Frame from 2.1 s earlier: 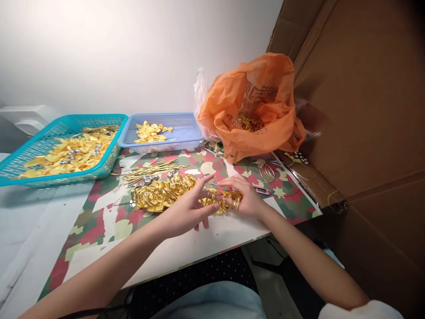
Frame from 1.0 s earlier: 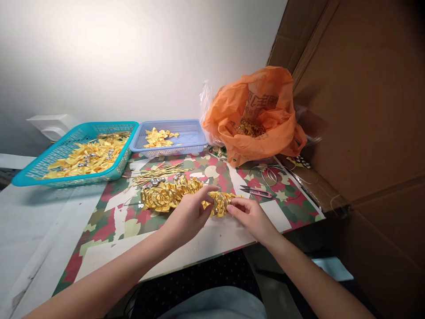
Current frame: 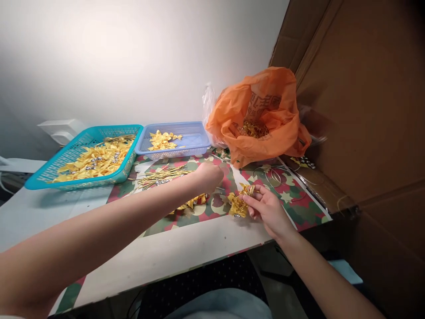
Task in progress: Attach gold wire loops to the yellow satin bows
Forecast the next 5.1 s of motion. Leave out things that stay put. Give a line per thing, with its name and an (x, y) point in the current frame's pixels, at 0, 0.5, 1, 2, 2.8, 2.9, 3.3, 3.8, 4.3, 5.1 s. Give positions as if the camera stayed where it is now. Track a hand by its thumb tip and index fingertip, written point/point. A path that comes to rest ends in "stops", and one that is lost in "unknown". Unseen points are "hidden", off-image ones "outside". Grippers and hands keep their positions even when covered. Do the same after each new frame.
large bundle of yellow bows on a white tie: (186, 202) (178, 199) (177, 199) (176, 200) (177, 199) (177, 199) (178, 199) (181, 198) (187, 196) (189, 195)
small bunch of yellow bows with gold loops: (240, 202) (226, 192) (223, 201) (217, 211) (225, 185) (222, 185) stops
left hand: (210, 190)/(214, 190) (207, 183)/(208, 186) (206, 182)/(207, 185) (205, 183)/(207, 186) (207, 182)/(206, 186) (207, 182)/(205, 185) (208, 182)/(205, 186) (209, 181)/(206, 186) stops
right hand: (242, 193)/(249, 193) (231, 186)/(236, 182) (223, 201)/(231, 188) (210, 222)/(221, 196) (225, 176)/(235, 172) (223, 176)/(233, 172) (222, 174)/(231, 170) (233, 175)/(230, 170) (233, 177)/(230, 173) (224, 180)/(229, 178)

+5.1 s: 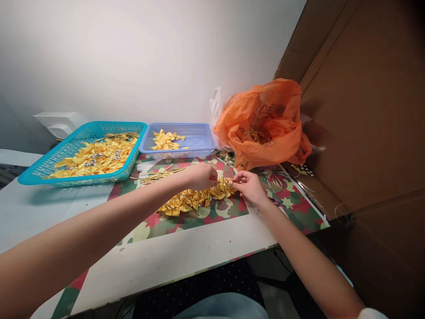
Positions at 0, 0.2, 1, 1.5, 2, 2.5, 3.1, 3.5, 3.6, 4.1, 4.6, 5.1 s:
large bundle of yellow bows on a white tie: (195, 197) (195, 196) (194, 196) (195, 196) (184, 197) (177, 195) (177, 200) (173, 201) (174, 201) (170, 202) (169, 203) (166, 204)
left hand: (215, 183)/(213, 188) (217, 183)/(214, 187) (149, 207)/(147, 209) (139, 199)/(137, 208) (123, 181)/(119, 195) (110, 176)/(107, 189) (139, 177)/(135, 188) (183, 177)/(185, 177) (189, 179)/(191, 177) (191, 176)/(189, 180) stops
right hand: (229, 184)/(233, 182) (228, 181)/(233, 181) (235, 183)/(241, 181) (235, 179)/(243, 176) (227, 173)/(233, 170) (226, 168)/(233, 166) (201, 170)/(205, 168) (184, 169)/(188, 164) (182, 169)/(186, 166) (185, 199)/(187, 202) (178, 204)/(183, 208) (181, 196)/(182, 200)

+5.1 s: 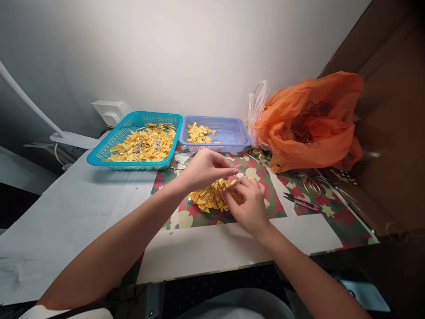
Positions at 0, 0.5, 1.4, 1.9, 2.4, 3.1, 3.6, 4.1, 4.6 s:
large bundle of yellow bows on a white tie: (212, 195) (212, 196) (214, 195) (219, 191) (221, 183) (207, 149) (221, 176) (220, 189) (232, 197)
left hand: (239, 172)/(235, 176) (238, 173)/(236, 178) (240, 170)/(235, 176) (237, 167)/(231, 173) (233, 147)/(230, 149) (214, 75)/(209, 79) (243, 77)/(237, 79) (246, 128)/(238, 135) (246, 156)/(241, 157)
right hand: (224, 190)/(224, 193) (226, 185)/(228, 186) (228, 194)/(225, 193) (232, 197)/(235, 202) (267, 174)/(263, 177) (262, 179)/(260, 183) (253, 166)/(228, 165) (231, 174)/(215, 174) (238, 181)/(228, 167)

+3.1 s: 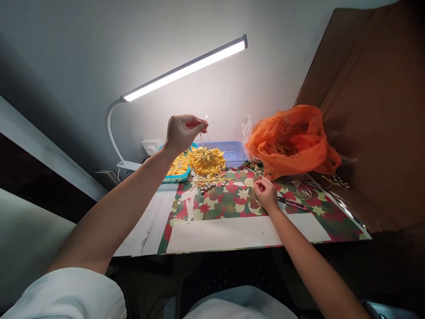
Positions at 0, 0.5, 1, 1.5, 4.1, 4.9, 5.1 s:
large bundle of yellow bows on a white tie: (207, 161) (213, 173) (217, 186) (224, 189) hidden (231, 172) (229, 177)
left hand: (208, 126)/(206, 128) (217, 128)/(215, 129) (223, 148)/(221, 152) (228, 163)/(226, 164) (223, 151)/(235, 149) (232, 166)/(231, 168) (232, 170)/(227, 173)
right hand: (256, 184)/(255, 188) (240, 172)/(225, 173) (228, 180)/(217, 180) (228, 180)/(223, 173) unknown

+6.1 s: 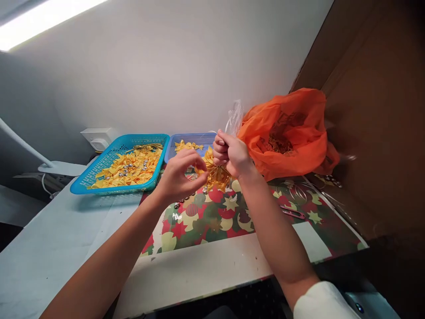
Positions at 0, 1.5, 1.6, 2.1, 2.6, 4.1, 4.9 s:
large bundle of yellow bows on a white tie: (214, 172) (205, 202) (205, 202) (205, 202) (204, 201) (208, 205) (206, 204)
left hand: (210, 171)/(205, 174) (197, 213)/(204, 212) (198, 213)/(203, 213) (200, 216)/(202, 216) (200, 218)/(200, 216) (219, 181)/(221, 178) (189, 219)/(186, 222)
right hand: (216, 130)/(224, 144) (208, 168)/(211, 178) (208, 165)/(210, 176) (214, 164)/(213, 172) (222, 161)/(220, 170) (228, 167)/(225, 177) (236, 202)/(237, 206)

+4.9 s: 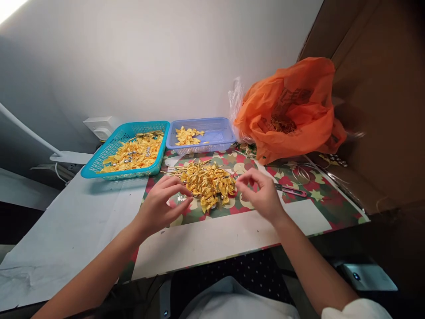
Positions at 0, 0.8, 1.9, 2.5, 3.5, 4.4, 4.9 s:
yellow satin bow with gold loop and bell: hidden hidden hidden hidden hidden (296, 104) (287, 159)
left hand: (192, 197)/(189, 200) (199, 190)/(198, 192) (219, 189)/(219, 187) (203, 182)/(206, 184) (174, 179)/(175, 180) (171, 177)/(171, 178) (219, 211)/(226, 219)
right hand: (237, 181)/(238, 184) (230, 189)/(228, 189) (249, 173)/(246, 175) (271, 161)/(268, 161) (279, 123)/(283, 121) (300, 91)/(294, 92) (290, 147)/(286, 149)

